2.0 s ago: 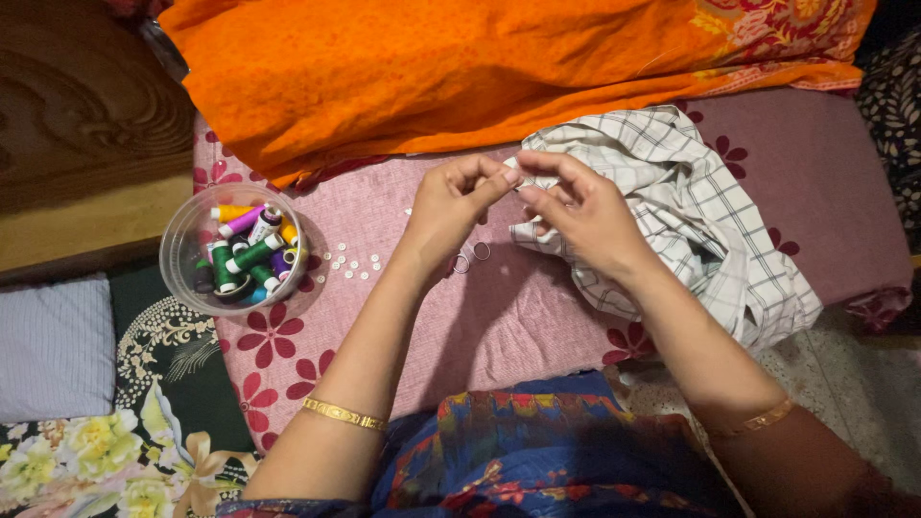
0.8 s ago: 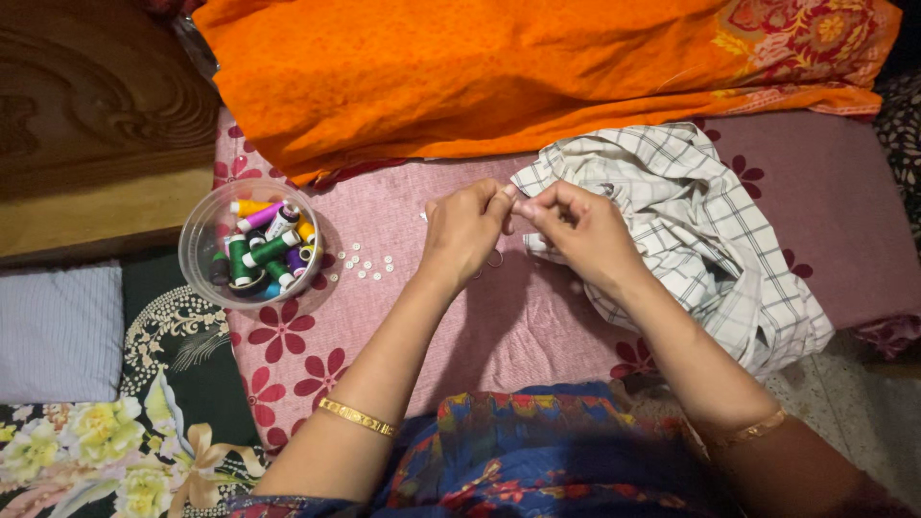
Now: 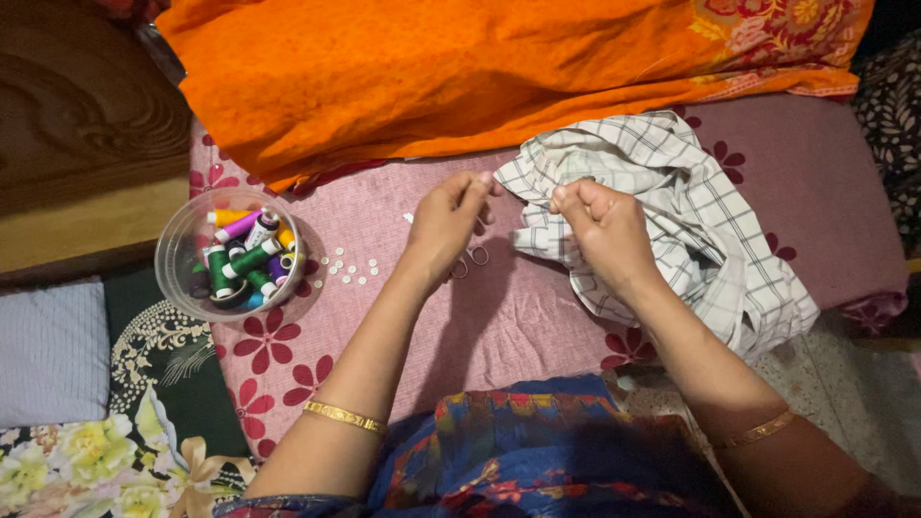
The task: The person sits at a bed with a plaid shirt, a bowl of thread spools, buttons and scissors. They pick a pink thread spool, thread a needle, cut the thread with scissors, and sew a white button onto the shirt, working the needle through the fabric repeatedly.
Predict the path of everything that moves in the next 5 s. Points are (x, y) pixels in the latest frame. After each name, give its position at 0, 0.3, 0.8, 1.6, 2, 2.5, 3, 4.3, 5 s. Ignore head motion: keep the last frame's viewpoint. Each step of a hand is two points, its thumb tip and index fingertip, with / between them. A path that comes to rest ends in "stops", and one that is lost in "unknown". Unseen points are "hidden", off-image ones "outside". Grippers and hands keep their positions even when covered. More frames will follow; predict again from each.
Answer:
white plaid shirt: (665, 227) (665, 227) (665, 227) (643, 237) (638, 240) (634, 240) (639, 232) stops
threaded sewing needle: (558, 191) (575, 200) (585, 214) (642, 182) (557, 192) (564, 171) (523, 214) (519, 220) (514, 217)
left hand: (486, 181)/(497, 198) (414, 218)/(413, 215) (437, 248)/(436, 244) (497, 261)/(507, 262) (492, 210)/(508, 216) (505, 215)/(514, 226) (511, 228)/(498, 220) (511, 231)/(500, 225) (508, 215)/(511, 221)
right hand: (561, 194)/(553, 215) (575, 201)/(568, 226) (590, 217)/(585, 226) (667, 181)/(673, 172) (579, 197)/(558, 198) (578, 180)/(573, 177) (536, 216)/(522, 215) (531, 219)/(533, 220) (520, 226)/(526, 211)

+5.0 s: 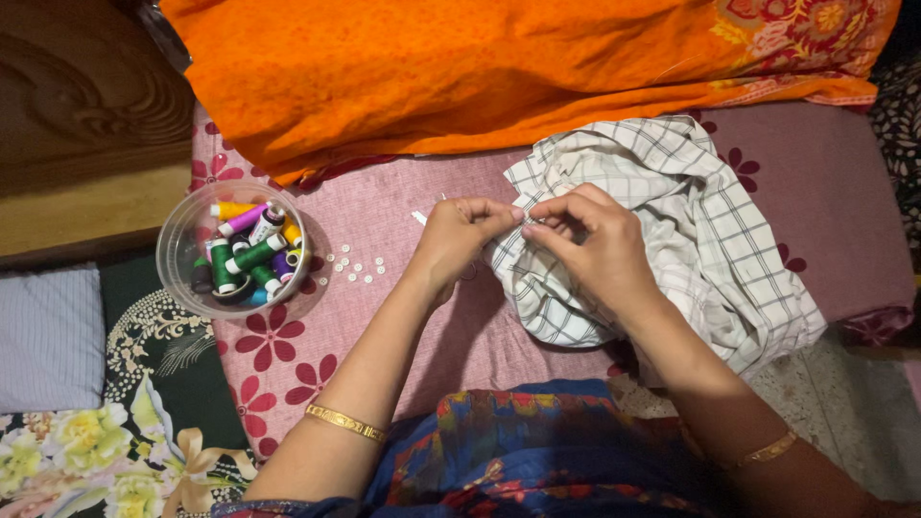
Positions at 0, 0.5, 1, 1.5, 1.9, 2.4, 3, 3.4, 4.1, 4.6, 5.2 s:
threaded sewing needle: (525, 219) (581, 179) (521, 216) (516, 215) (520, 220) (516, 221) (562, 167) (501, 236) (524, 199) (533, 199) (544, 204)
small white button: hidden hidden hidden hidden hidden hidden hidden hidden hidden (386, 264) (538, 204)
left hand: (517, 216)/(520, 222) (510, 215)/(511, 228) (511, 216)/(512, 230) (504, 223)/(511, 219) (504, 232)/(513, 213) (506, 226)/(510, 220) (502, 227)/(504, 221) (486, 232)/(486, 222) (380, 264)/(376, 256) (379, 261)/(383, 255) (532, 204)/(539, 193)
right hand: (531, 228)/(537, 212) (586, 173)/(570, 187) (528, 218)/(533, 215) (539, 209)/(522, 220) (536, 226)/(525, 225) (525, 226)/(529, 220) (568, 171)/(557, 188) (504, 243)/(506, 243) (529, 202)/(519, 210) (540, 203)/(529, 211) (550, 204)/(530, 210)

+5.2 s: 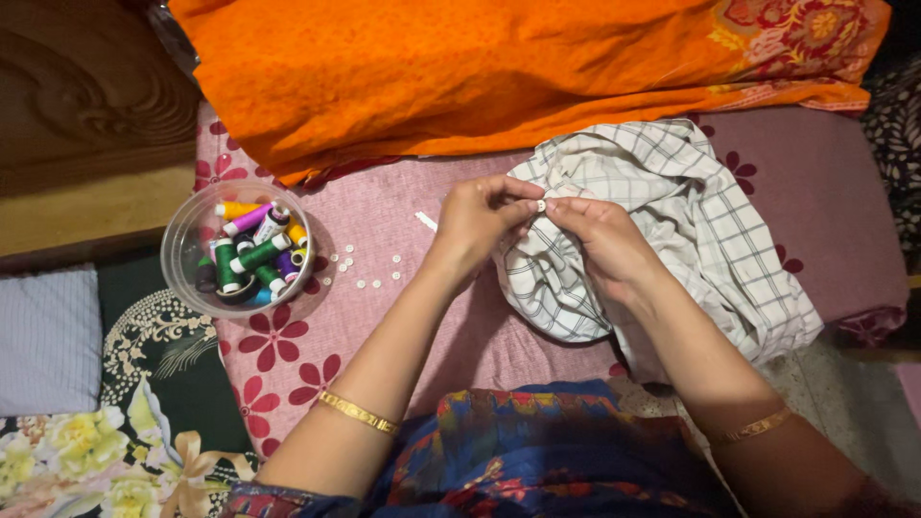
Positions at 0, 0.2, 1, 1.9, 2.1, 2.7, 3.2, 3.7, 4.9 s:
threaded sewing needle: (545, 206) (554, 206) (550, 208) (573, 201) (605, 196) (638, 161) (629, 180) (635, 181) hidden
small white button: (540, 206) (535, 200) (544, 203) (557, 206) (556, 209) (545, 233) (605, 247) (616, 262) (585, 280)
left hand: (534, 206)/(541, 195) (531, 206)/(533, 193) (539, 207)/(540, 186) (552, 209)/(551, 208) (551, 212)/(552, 215) (542, 238)/(540, 239) (592, 257)/(589, 254) (600, 272)/(601, 265) (583, 285)/(574, 284)
right hand: (552, 206)/(531, 212) (561, 208)/(540, 213) (564, 211)/(551, 214) (583, 210)/(567, 213) (604, 194)/(582, 180) (644, 161)/(626, 158) (648, 185)/(627, 183) (653, 187)/(643, 182) (623, 199)/(612, 185)

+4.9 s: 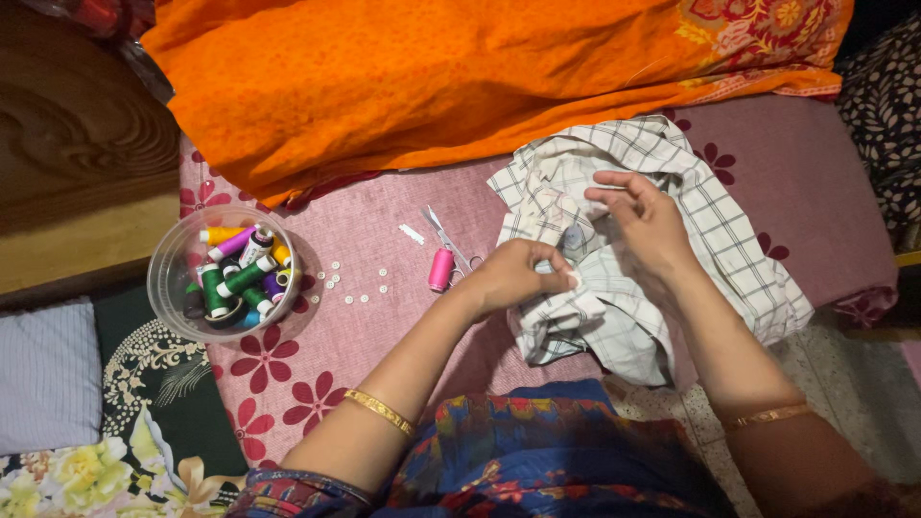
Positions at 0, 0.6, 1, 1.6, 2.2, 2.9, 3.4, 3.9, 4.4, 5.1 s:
threaded sewing needle: hidden hidden hidden (571, 183) (545, 200) (576, 218) (582, 217) (584, 217) (589, 215) (592, 210)
small white button: (574, 281) (571, 279) (560, 291) (575, 335) (552, 210) (560, 216) (563, 216) (567, 215) (572, 214) (577, 214)
left hand: (573, 286)/(564, 285) (569, 287)/(560, 287) (556, 299)/(548, 296) (568, 343)/(565, 337) (545, 218)/(544, 222) (553, 220)/(557, 224) (558, 221)/(565, 226) (561, 221)/(573, 226) (563, 221)/(576, 220) (568, 217)/(577, 220)
right hand: (606, 197)/(594, 184) (632, 167)/(613, 176) (650, 172)/(627, 193) (572, 173)/(575, 191) (555, 206)/(544, 196) (585, 229)/(572, 220) (598, 226)/(582, 214) (601, 226)/(584, 217) (602, 223)/(590, 212) (601, 216)/(597, 208)

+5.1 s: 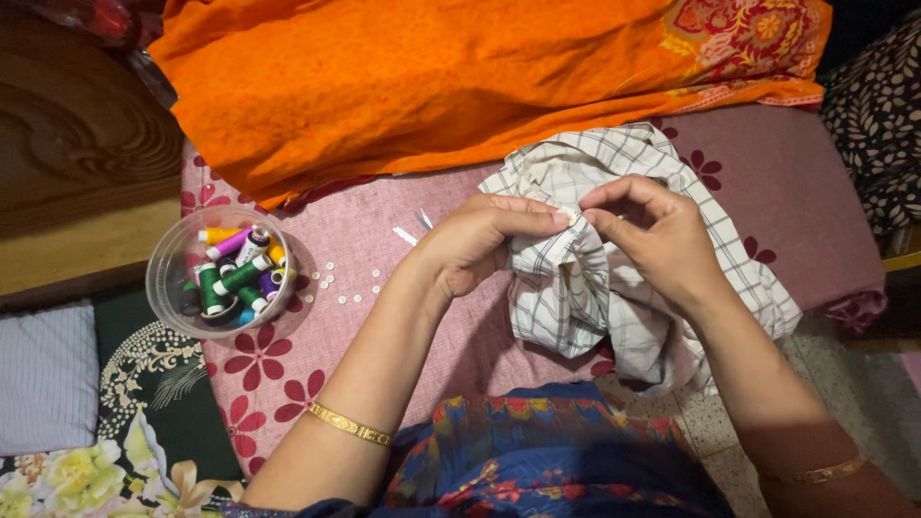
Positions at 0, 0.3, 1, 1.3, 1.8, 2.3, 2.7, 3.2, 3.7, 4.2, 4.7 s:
threaded sewing needle: (580, 213) (579, 210) (579, 203) (655, 131) (574, 182) (577, 190) (672, 103) (568, 186) (577, 182) (583, 193) (571, 187)
small white button: (566, 216) (566, 210) hidden hidden hidden hidden hidden hidden (566, 180) (555, 177) (555, 175)
left hand: (556, 219)/(566, 222) (555, 215)/(566, 221) (566, 206)/(565, 209) (529, 206)/(525, 214) (535, 199)/(528, 204) (544, 192)/(538, 197) (497, 199)/(496, 207) (553, 187)/(546, 192) (567, 182)/(563, 186) (550, 180)/(553, 178) (550, 182)/(555, 179)
right hand: (589, 219)/(586, 211) (585, 216)/(580, 215) (595, 200)/(594, 193) (666, 130)/(662, 130) (581, 190)/(573, 178) (585, 193)/(583, 197) (674, 140)/(667, 138) (574, 201)/(583, 172) (582, 188)/(588, 178) (597, 183)/(588, 156) (580, 201)/(573, 191)

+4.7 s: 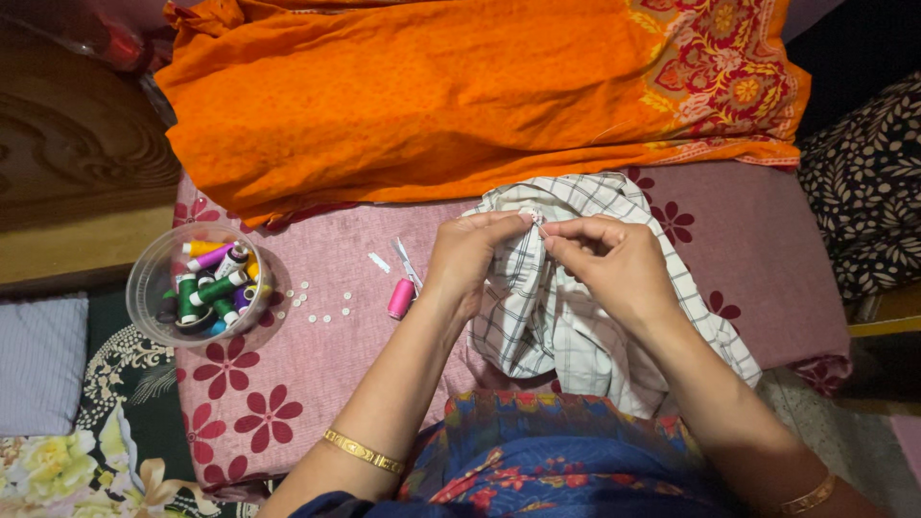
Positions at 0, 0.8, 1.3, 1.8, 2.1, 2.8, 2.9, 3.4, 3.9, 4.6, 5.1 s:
white plaid shirt: (599, 291) (598, 291) (581, 289) (578, 290) (581, 292) (588, 295) (588, 294) (589, 294) (588, 293) (590, 292) (598, 291)
threaded sewing needle: (543, 230) (542, 220) (563, 206) (558, 210) (555, 212) (548, 216) (544, 212) (555, 223) (548, 209) (540, 211) (531, 221)
small white button: (530, 216) (536, 219) (540, 221) (545, 232) (549, 229) (538, 231) (537, 232) (538, 228) (537, 227) (534, 219) (524, 216)
left hand: (524, 223)/(530, 219) (534, 222)/(536, 208) (536, 226)/(543, 218) (540, 236)/(546, 226) (545, 233)/(552, 222) (534, 234)/(539, 228) (535, 235)/(540, 227) (530, 233)/(537, 223) (532, 231)/(539, 221) (531, 223)/(536, 219) (518, 222)/(524, 215)
right hand: (549, 245)/(544, 233) (550, 232)/(545, 232) (569, 202)/(538, 212) (563, 221)/(532, 221) (571, 181)/(562, 189) (556, 215)/(545, 223) (553, 208)/(544, 215) (554, 226)/(545, 216) (558, 208)/(548, 210) (547, 219)/(533, 208) (536, 228)/(541, 223)

